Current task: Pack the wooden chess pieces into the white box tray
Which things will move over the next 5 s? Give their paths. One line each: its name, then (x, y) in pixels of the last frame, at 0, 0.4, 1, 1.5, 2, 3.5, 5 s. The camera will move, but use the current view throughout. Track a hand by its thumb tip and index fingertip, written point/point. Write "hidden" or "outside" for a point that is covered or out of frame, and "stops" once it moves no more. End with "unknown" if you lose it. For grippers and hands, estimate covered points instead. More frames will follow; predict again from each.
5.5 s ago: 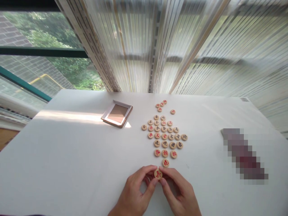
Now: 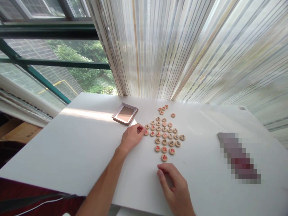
round wooden chess piece with red character: (160, 109) (160, 109) (159, 107) (156, 108) (155, 108) (155, 153) (157, 160)
left hand: (145, 129)/(144, 131) (154, 99)/(154, 101) (161, 110)/(161, 107) (157, 111)/(157, 108) (156, 111)/(156, 108) (155, 154)/(151, 150) (153, 163)/(156, 158)
right hand: (161, 172)/(158, 170) (185, 151)/(182, 147) (195, 121)/(193, 121) (194, 121)/(193, 121) (194, 121)/(192, 121) (156, 157)/(153, 150) (155, 160)/(157, 158)

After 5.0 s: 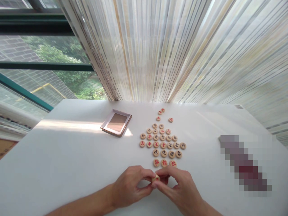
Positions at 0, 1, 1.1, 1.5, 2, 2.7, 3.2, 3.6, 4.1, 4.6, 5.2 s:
round wooden chess piece with red character: (156, 179) (153, 172) (153, 172) (150, 172) (152, 176) (153, 169) (153, 169) (153, 171) (155, 171) (155, 177) (154, 171)
left hand: (153, 185)/(156, 178) (151, 178)/(153, 168) (151, 177)/(153, 168) (154, 177)/(151, 171) (152, 172)/(152, 172) (151, 176)/(154, 163) (151, 177)/(153, 164) (152, 179)/(154, 166) (152, 179)/(156, 166) (154, 182)/(158, 174) (153, 179)/(155, 166)
right hand: (154, 182)/(156, 179) (160, 175)/(155, 170) (159, 177)/(155, 169) (155, 178)/(152, 173) (155, 179)/(153, 175) (159, 173)/(154, 166) (160, 173)/(156, 168) (160, 174)/(156, 170) (159, 174)/(157, 171) (156, 175)/(160, 178) (160, 177)/(156, 170)

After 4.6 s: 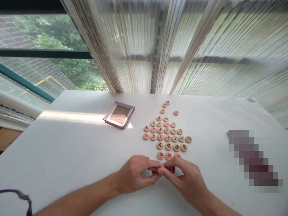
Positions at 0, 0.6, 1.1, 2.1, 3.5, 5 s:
round wooden chess piece with red character: (160, 169) (159, 163) (160, 162) (154, 166) (157, 159) (158, 172)
left hand: (158, 174)/(163, 166) (157, 171)/(160, 158) (156, 169)/(161, 157) (159, 173)/(155, 167) (155, 166)/(155, 155) (158, 174)/(159, 170)
right hand: (161, 167)/(165, 170) (165, 169)/(161, 162) (165, 168)/(161, 160) (160, 173)/(154, 167) (165, 165)/(159, 155) (161, 169)/(161, 172)

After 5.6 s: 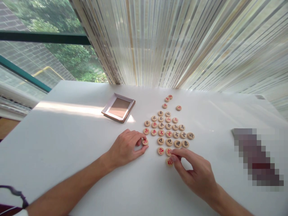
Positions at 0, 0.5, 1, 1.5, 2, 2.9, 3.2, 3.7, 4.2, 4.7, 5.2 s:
round wooden chess piece with red character: (167, 100) (167, 100) (167, 100) (167, 100) (167, 100) (167, 99) (172, 91) (178, 107) (180, 128) (182, 131) (184, 129)
left hand: (146, 145)/(145, 141) (146, 144)/(143, 139) (146, 144)/(147, 138) (146, 143)/(147, 138) (147, 144)/(148, 135) (159, 87)/(158, 92) (169, 94)/(166, 96) (181, 105)/(172, 101) (186, 132)/(175, 127) (181, 136)/(176, 129) (182, 131)/(182, 128)
right hand: (174, 156)/(172, 156) (177, 154)/(174, 153) (177, 153)/(174, 153) (179, 150)/(176, 150) (174, 124)/(172, 121) (163, 101)/(162, 97) (171, 95)/(169, 89) (176, 113)/(175, 106) (178, 134)/(178, 127) (179, 136)/(180, 130) (182, 135)/(183, 128)

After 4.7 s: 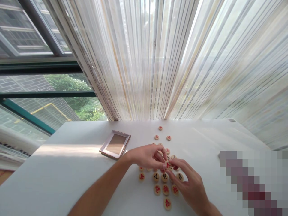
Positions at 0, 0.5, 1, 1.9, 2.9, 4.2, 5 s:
round wooden chess piece with red character: (168, 165) (169, 163) (170, 157) (174, 162) (174, 159) (174, 161) (174, 158)
left hand: (170, 170)/(166, 162) (169, 165)/(171, 161) (172, 162)/(172, 155) (175, 169)/(176, 163) (174, 165)/(176, 158) (172, 160)/(177, 159) (174, 164)/(175, 156)
right hand: (170, 169)/(169, 163) (172, 168)/(171, 161) (177, 163)/(175, 157) (177, 162)/(177, 163) (177, 163)/(175, 157) (175, 166)/(174, 159) (177, 162)/(174, 156)

